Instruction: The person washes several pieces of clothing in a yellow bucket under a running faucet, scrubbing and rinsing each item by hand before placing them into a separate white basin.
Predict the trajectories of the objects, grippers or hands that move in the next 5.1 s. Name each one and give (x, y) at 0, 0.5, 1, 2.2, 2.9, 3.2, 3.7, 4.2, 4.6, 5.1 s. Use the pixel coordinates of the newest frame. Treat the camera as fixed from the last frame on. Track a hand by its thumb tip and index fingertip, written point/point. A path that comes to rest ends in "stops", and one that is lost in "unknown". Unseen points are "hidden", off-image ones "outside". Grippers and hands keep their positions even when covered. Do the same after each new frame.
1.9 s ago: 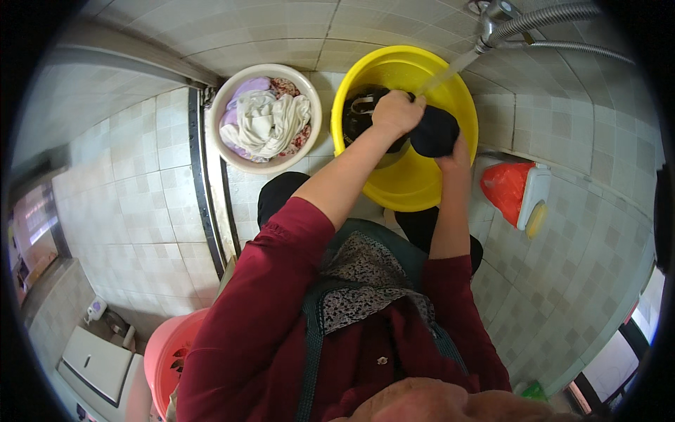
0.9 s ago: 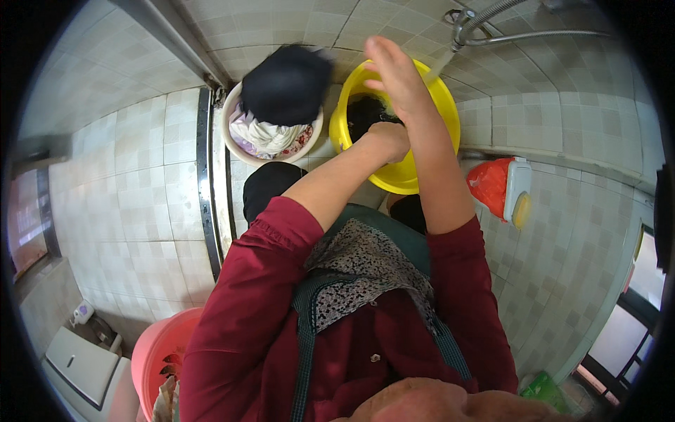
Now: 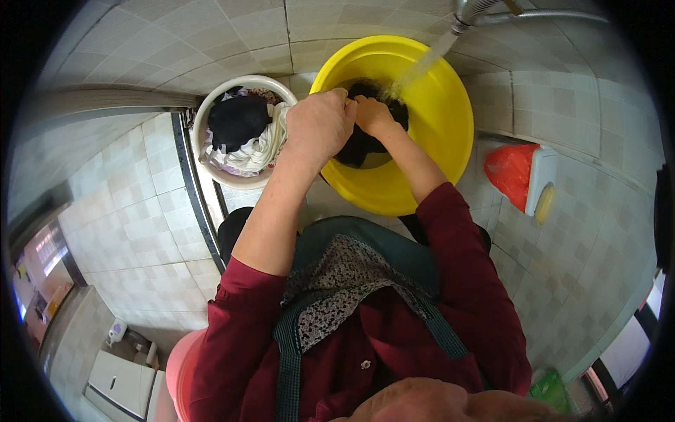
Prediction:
small black garment: (371, 127) (377, 137) (393, 135) (382, 149) (418, 117) (369, 129) (362, 119) (377, 150) (404, 124) (374, 129)
left hand: (351, 105)/(339, 100) (359, 108)/(345, 101) (360, 104)/(348, 96) (364, 110)/(352, 106) (370, 89)/(370, 79) (373, 119)/(380, 111) (370, 156)/(366, 142) (373, 151)/(366, 137) (373, 141)/(365, 127) (374, 139)/(364, 129)
right hand: (355, 122)/(348, 104) (371, 167)/(377, 160) (413, 110)/(418, 110) (391, 146)/(404, 140) (451, 163)/(462, 158) (408, 160)/(406, 151) (368, 141)/(365, 133) (375, 137)/(374, 118) (439, 131)/(440, 116) (385, 141)/(383, 131)

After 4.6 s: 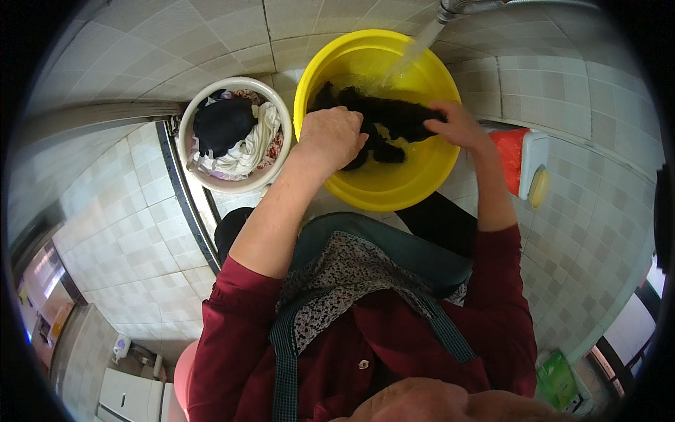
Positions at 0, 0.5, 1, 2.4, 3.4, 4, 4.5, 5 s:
small black garment: (392, 116) (362, 124) (359, 113) (385, 126) (379, 106) (444, 146) (430, 127) (435, 120)
left hand: (363, 136)/(353, 123) (363, 134)/(352, 125) (355, 141)/(344, 129) (358, 90)/(370, 92) (400, 130)/(390, 117) (405, 97)/(400, 110) (398, 91)/(428, 99) (452, 150)/(432, 113)
right hand: (429, 122)/(428, 106) (374, 135)/(371, 125) (356, 113)/(361, 101) (384, 131)/(392, 114) (375, 117)/(374, 108) (485, 167)/(478, 136) (438, 111)/(430, 89) (424, 80)/(418, 80)

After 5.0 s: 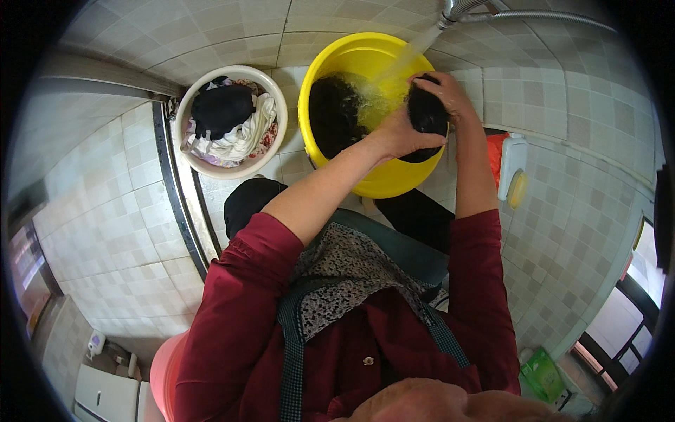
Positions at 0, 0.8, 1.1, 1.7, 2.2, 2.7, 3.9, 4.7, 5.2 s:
small black garment: (426, 116) (417, 109) (306, 95) (236, 111) stops
larger black garment: (334, 114) (334, 114) (334, 114) (334, 114) (340, 127) (343, 122) (393, 124) (356, 131) (370, 125)
left hand: (441, 140)/(424, 110) (412, 88)/(369, 66) (244, 48)/(240, 37) (226, 134)/(226, 111) (356, 83)/(352, 78) (344, 93)/(336, 86) (358, 66)/(364, 79) (404, 147)/(402, 133) (364, 112)/(363, 86)
right hand: (418, 81)/(412, 81) (467, 102)/(451, 91) (411, 101)/(392, 87) (375, 145)/(372, 137) (352, 138)/(346, 130) (339, 125)/(339, 112) (465, 132)/(445, 148) (389, 143)/(391, 121) (398, 143)/(399, 127)

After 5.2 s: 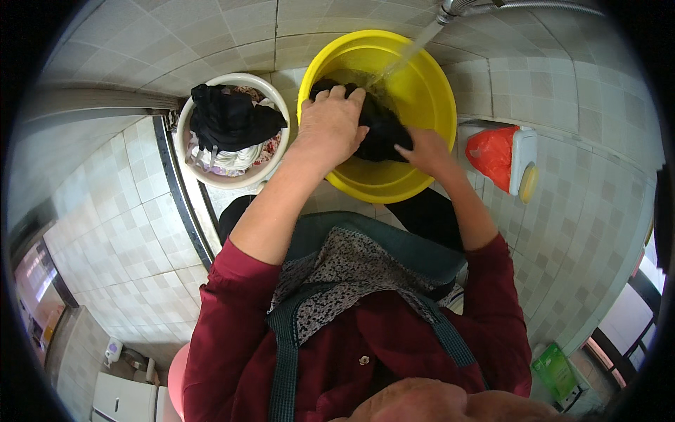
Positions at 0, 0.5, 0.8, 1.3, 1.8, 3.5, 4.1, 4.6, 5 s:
larger black garment: (374, 127) (352, 118) (349, 113) (354, 112) (339, 115) (432, 122) (438, 120) (442, 128) (425, 137)
left hand: (365, 117)/(362, 89) (354, 144)/(346, 128) (355, 144)/(345, 131) (372, 150)/(363, 136) (369, 150)/(358, 139) (425, 107)/(377, 63) (407, 82)/(427, 96) (433, 119)/(419, 114) (421, 135)/(403, 132)
right hand: (404, 144)/(405, 127) (341, 139)/(336, 126) (350, 115)/(358, 112) (376, 125)/(378, 107) (339, 119)/(342, 114) (438, 120)/(452, 101) (480, 114)/(462, 97) (465, 112)/(447, 99) (428, 118)/(410, 108)

